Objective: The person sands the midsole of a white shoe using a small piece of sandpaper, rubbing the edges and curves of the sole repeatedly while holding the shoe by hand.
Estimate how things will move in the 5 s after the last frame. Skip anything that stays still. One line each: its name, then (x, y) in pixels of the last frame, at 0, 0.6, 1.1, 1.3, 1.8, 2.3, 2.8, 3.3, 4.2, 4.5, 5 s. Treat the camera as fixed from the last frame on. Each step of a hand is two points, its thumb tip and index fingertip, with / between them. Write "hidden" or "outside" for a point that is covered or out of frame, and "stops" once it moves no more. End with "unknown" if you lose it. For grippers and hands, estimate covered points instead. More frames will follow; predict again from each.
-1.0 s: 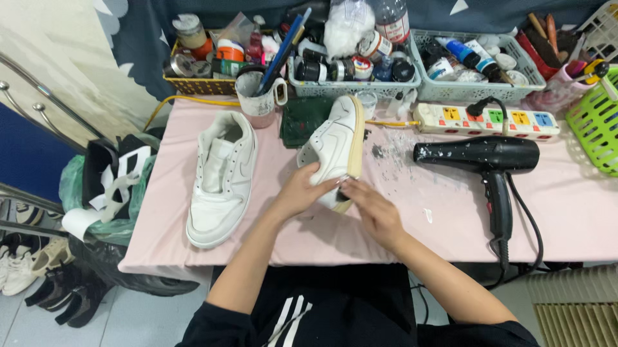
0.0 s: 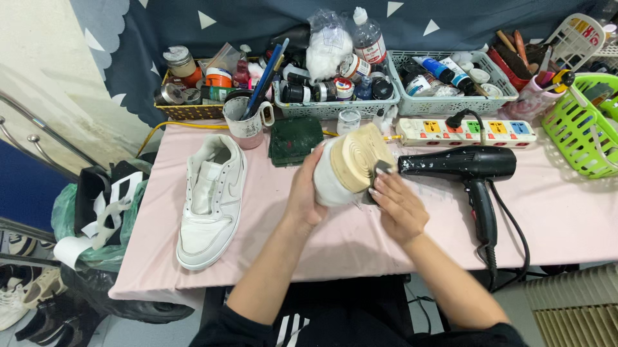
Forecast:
white sneaker with tan sole: (351, 166) (343, 171) (334, 169) (326, 170) (324, 177) (321, 173) (321, 176) (319, 184) (315, 184) (329, 187) (324, 204)
small gray sandpaper piece: (379, 175) (334, 184) (314, 188) (331, 166) (336, 162) (329, 162) (320, 175) (369, 154) (374, 153) (397, 148) (368, 140)
left hand: (317, 148)/(337, 144) (293, 177)/(314, 162) (283, 177)/(306, 165) (280, 185)/(298, 170) (280, 190)/(298, 174) (278, 185)/(296, 169) (276, 189)/(296, 172) (278, 192)/(297, 177) (272, 197)/(293, 180) (276, 198)/(299, 186) (298, 219)/(306, 207)
right hand: (377, 189)/(374, 188) (335, 208)/(329, 198) (317, 209)/(309, 198) (336, 188)/(331, 172) (346, 185)/(338, 165) (336, 189)/(332, 169) (330, 194)/(321, 180) (373, 177)/(368, 155) (378, 175)/(381, 157) (399, 161)/(393, 152) (379, 144)/(371, 137)

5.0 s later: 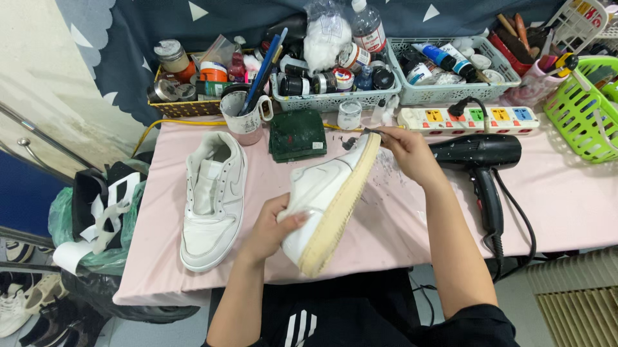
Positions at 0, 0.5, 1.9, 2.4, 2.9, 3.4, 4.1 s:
white sneaker with tan sole: (331, 200) (331, 196) (298, 200) (289, 193) (293, 193) (296, 194) (307, 194)
small gray sandpaper piece: (373, 133) (370, 135) (341, 110) (326, 124) (351, 122) (292, 86) (304, 87)
left hand: (305, 217)/(313, 205) (313, 216)/(318, 207) (288, 237)/(275, 238) (282, 229)/(268, 233) (285, 225)/(269, 230) (289, 224)/(278, 226) (298, 221)/(285, 223)
right hand: (384, 138)/(376, 130) (382, 148)/(374, 133) (344, 115)/(346, 112) (332, 128)/(332, 126) (342, 122)/(341, 118) (304, 83)/(301, 76) (314, 83)/(312, 80)

